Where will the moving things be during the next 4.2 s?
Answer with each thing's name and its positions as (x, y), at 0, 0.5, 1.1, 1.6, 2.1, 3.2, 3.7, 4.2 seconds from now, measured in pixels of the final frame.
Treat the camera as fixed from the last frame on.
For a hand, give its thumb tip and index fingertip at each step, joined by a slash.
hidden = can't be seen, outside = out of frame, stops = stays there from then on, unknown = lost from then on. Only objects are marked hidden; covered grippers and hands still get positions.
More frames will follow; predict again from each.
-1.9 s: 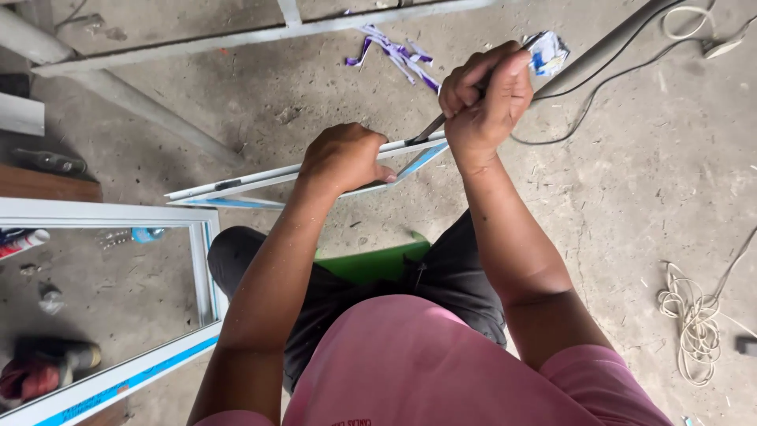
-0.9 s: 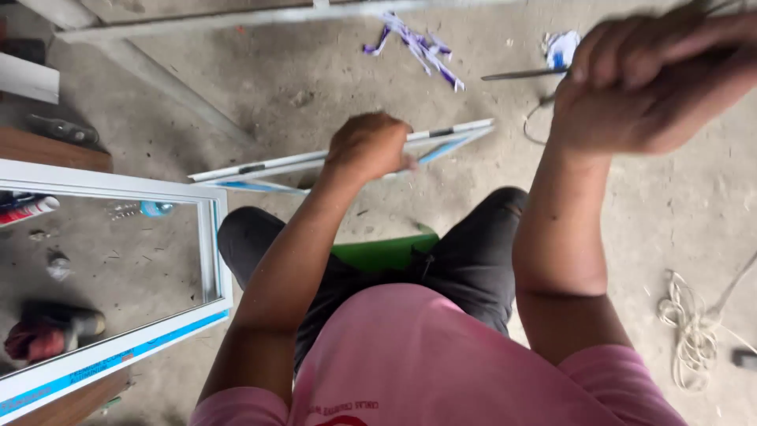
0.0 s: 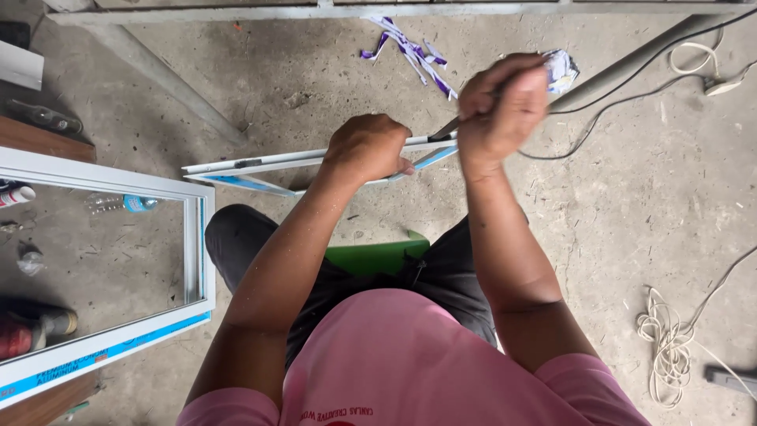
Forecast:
small white aluminum window sash: (322, 170) (322, 168) (322, 190) (322, 190) (322, 190) (316, 184) (319, 179) (335, 188)
flat metal file: (497, 92) (505, 79) (495, 106) (478, 123) (478, 133) (486, 118) (523, 103) (445, 138)
left hand: (411, 174)/(394, 155) (411, 174)/(392, 158) (436, 172)/(445, 163) unknown
right hand: (533, 79)/(492, 90) (547, 55)/(506, 68) (529, 79)/(497, 92) (514, 112)/(482, 113) (507, 126)/(482, 122) (515, 103)/(487, 108) (567, 100)/(513, 110) (456, 132)/(458, 131)

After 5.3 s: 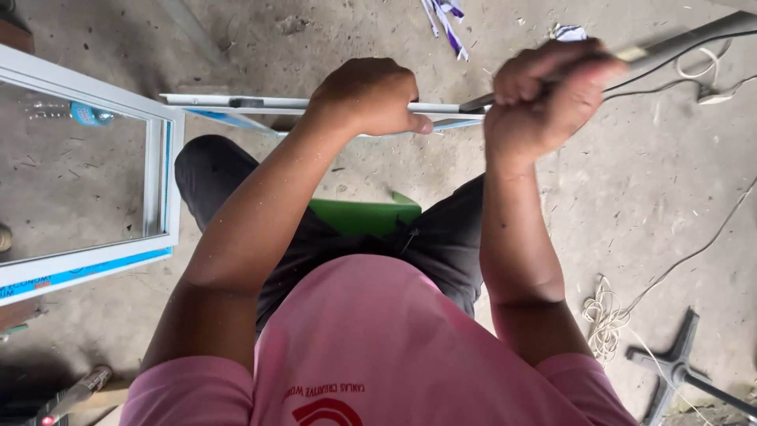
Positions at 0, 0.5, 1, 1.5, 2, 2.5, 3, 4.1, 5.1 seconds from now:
small white aluminum window sash: (325, 116) (322, 116) (336, 116) (326, 116) (316, 117) (377, 121) (314, 113) (328, 108) (334, 119)
flat metal file: (568, 76) (573, 99) (611, 81) (588, 80) (540, 72) (513, 63) (536, 87) (599, 80) (630, 117)
left hand: (429, 131)/(392, 121) (425, 133)/(391, 120) (423, 131)/(390, 123) (425, 131)/(388, 121) (425, 133)/(382, 124) (419, 130)/(374, 128) (422, 129)/(377, 120) (425, 131)/(382, 118) (424, 144)/(391, 131)
right hand: (606, 72)/(536, 92) (613, 113)/(551, 96) (662, 90)/(582, 79) (623, 84)/(555, 89) (576, 64)/(505, 92) (509, 67)/(486, 78) (563, 66)/(519, 88) (645, 90)/(569, 83) (673, 136)/(597, 117)

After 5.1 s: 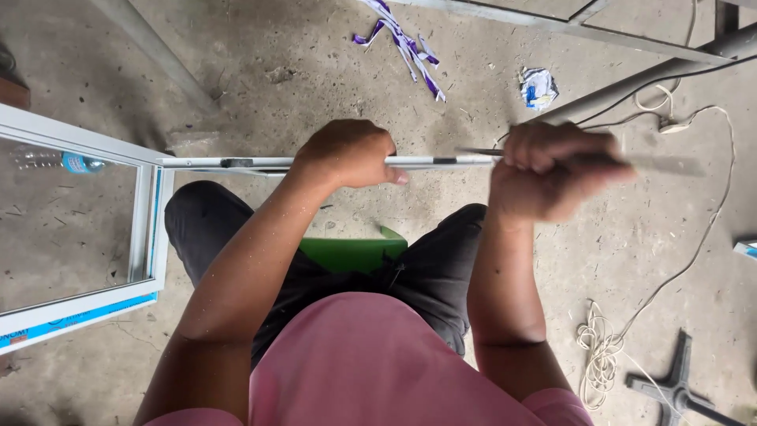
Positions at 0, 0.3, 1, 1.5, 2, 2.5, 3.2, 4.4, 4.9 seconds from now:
small white aluminum window sash: (319, 164) (319, 189) (320, 192) (322, 190) (321, 185) (316, 184) (320, 184) (334, 59) (342, 49)
flat metal file: (580, 160) (597, 199) (587, 229) (528, 216) (517, 205) (531, 206) (558, 216) (519, 1) (577, 1)
left hand: (405, 183)/(373, 171) (403, 216)/(371, 207) (402, 223)/(373, 212) (403, 218)/(372, 207) (401, 204)/(382, 197) (401, 207)/(383, 195) (404, 205)/(370, 199) (409, 73)/(390, 68) (409, 77)/(376, 73)
right hand: (617, 176)/(552, 160) (626, 198)/(574, 211) (673, 267)/(595, 245) (577, 235)/(513, 228) (570, 226)/(501, 219) (590, 229)/(519, 221) (623, 249)/(551, 233) outside/(500, 5) (630, 7)/(565, 21)

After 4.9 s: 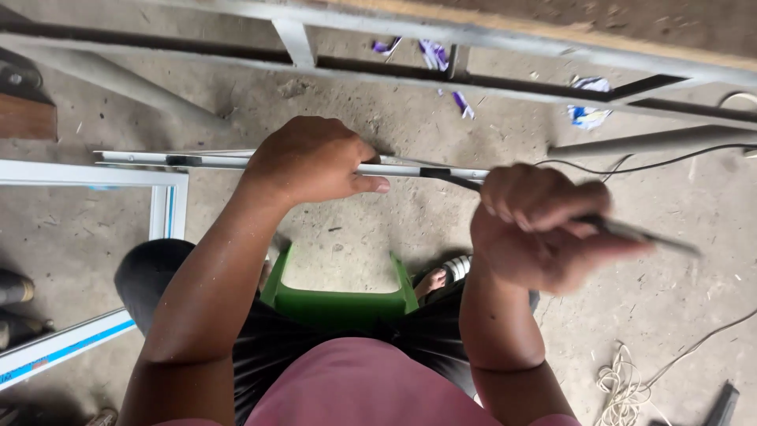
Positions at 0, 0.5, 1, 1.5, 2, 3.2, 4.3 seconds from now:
small white aluminum window sash: (302, 163) (306, 180) (309, 189) (299, 194) (289, 204) (293, 228) (299, 220)
flat metal file: (562, 213) (514, 281) (461, 264) (440, 304) (455, 324) (519, 423) (500, 353)
left hand: (381, 194)/(344, 184) (372, 229)/(342, 218) (365, 239)/(351, 231) (382, 239)/(346, 228) (378, 243)/(351, 229) (375, 271)/(345, 258) (383, 263)/(359, 240)
right hand: (631, 251)/(543, 232) (530, 340)/(531, 353) (530, 333)/(482, 308) (514, 351)/(461, 304) (525, 333)/(459, 290) outside (608, 396)/(531, 337)

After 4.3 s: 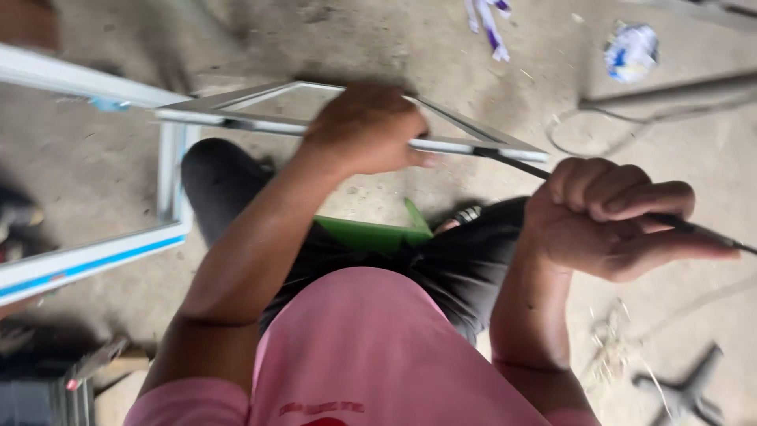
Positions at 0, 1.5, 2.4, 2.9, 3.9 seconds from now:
small white aluminum window sash: (343, 118) (365, 109) (340, 101) (321, 108) (343, 86)
flat metal file: (615, 202) (669, 226) outside outside hidden
small metal window roller: hidden hidden outside outside (538, 110)
left hand: (431, 169)/(404, 147) (426, 166)/(405, 147) (438, 121)/(401, 109) (431, 135)/(394, 119) (429, 103)/(398, 93)
right hand: (702, 269)/(614, 220) (709, 314)/(622, 246) outside outside (497, 83)/(520, 71)

